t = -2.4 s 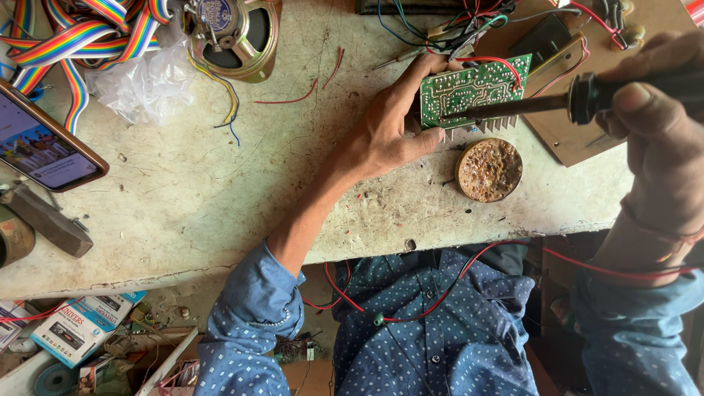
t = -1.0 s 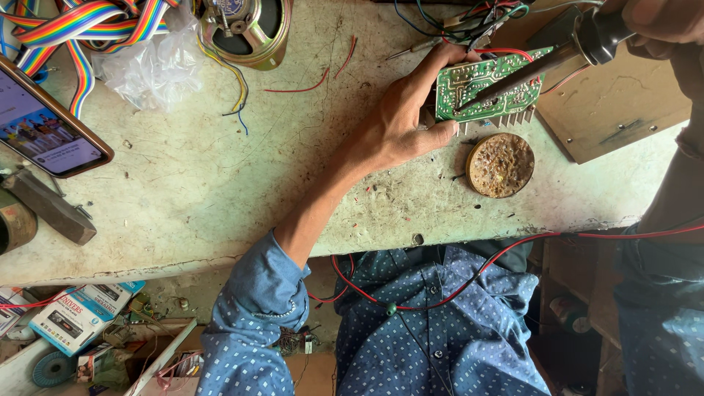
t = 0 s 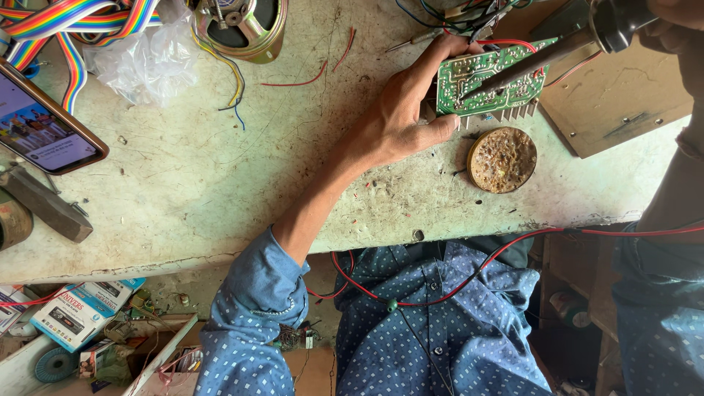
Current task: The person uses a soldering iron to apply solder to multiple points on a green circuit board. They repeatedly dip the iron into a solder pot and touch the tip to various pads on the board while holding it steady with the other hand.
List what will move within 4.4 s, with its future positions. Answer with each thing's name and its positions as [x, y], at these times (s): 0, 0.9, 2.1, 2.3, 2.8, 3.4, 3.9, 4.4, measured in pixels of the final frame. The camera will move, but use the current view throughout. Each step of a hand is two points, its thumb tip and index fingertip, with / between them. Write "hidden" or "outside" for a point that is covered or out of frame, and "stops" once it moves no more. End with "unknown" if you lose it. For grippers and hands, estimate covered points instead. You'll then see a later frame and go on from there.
black-handled soldering iron: [611, 24] [601, 28] [632, 38] [642, 101] [539, 209] [520, 207] stops
left hand: [454, 122]/[471, 57] [456, 120]/[473, 58] [456, 122]/[473, 49] [455, 123]/[465, 39] [446, 82]/[466, 44] [445, 70]/[467, 50] stops
right hand: [603, 57]/[596, 56] [601, 58]/[594, 55] [629, 82]/[614, 74] [679, 125]/[651, 101] [530, 237]/[551, 224] [514, 258]/[511, 223] [514, 247]/[508, 225] [512, 247]/[510, 226]

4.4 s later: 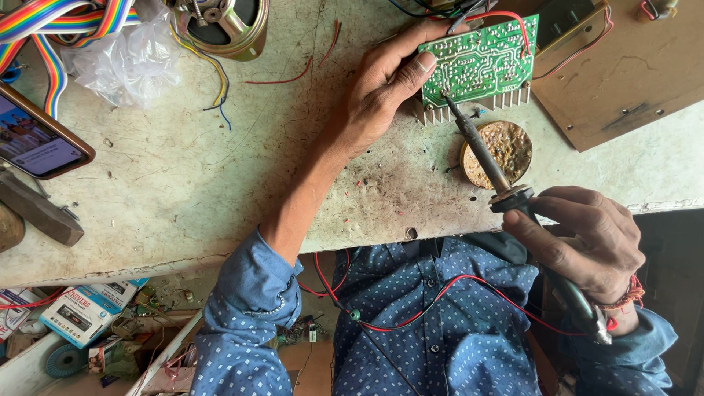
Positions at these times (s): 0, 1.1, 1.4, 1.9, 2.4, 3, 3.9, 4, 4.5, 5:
black-handled soldering iron: [515, 201] [520, 198] [529, 194] [527, 194] [530, 196] [527, 194] [530, 196] [533, 196] stops
right hand: [509, 240]/[505, 219] [506, 219]/[528, 207] [518, 216]/[540, 198] [518, 213]/[541, 195] [525, 222]/[546, 202] [518, 213]/[542, 196] [523, 216]/[550, 194] [523, 216]/[550, 195] [527, 217]/[554, 196] [540, 219]/[562, 196]

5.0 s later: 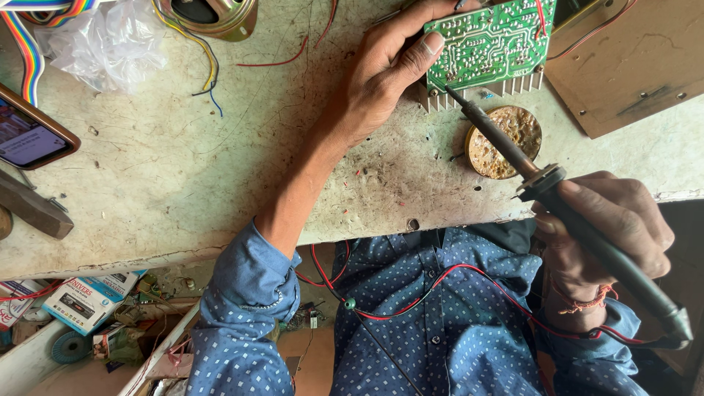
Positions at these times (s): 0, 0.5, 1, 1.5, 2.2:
black-handled soldering iron: [544, 185] [644, 189] [622, 202] outside outside
left hand: [441, 39]/[462, 9] [437, 39]/[459, 9] [429, 40]/[451, 10] [437, 35]/[465, 6] [445, 21]/outside
right hand: [548, 208]/[572, 184] [700, 201]/[660, 208] [655, 217]/[625, 214] outside outside

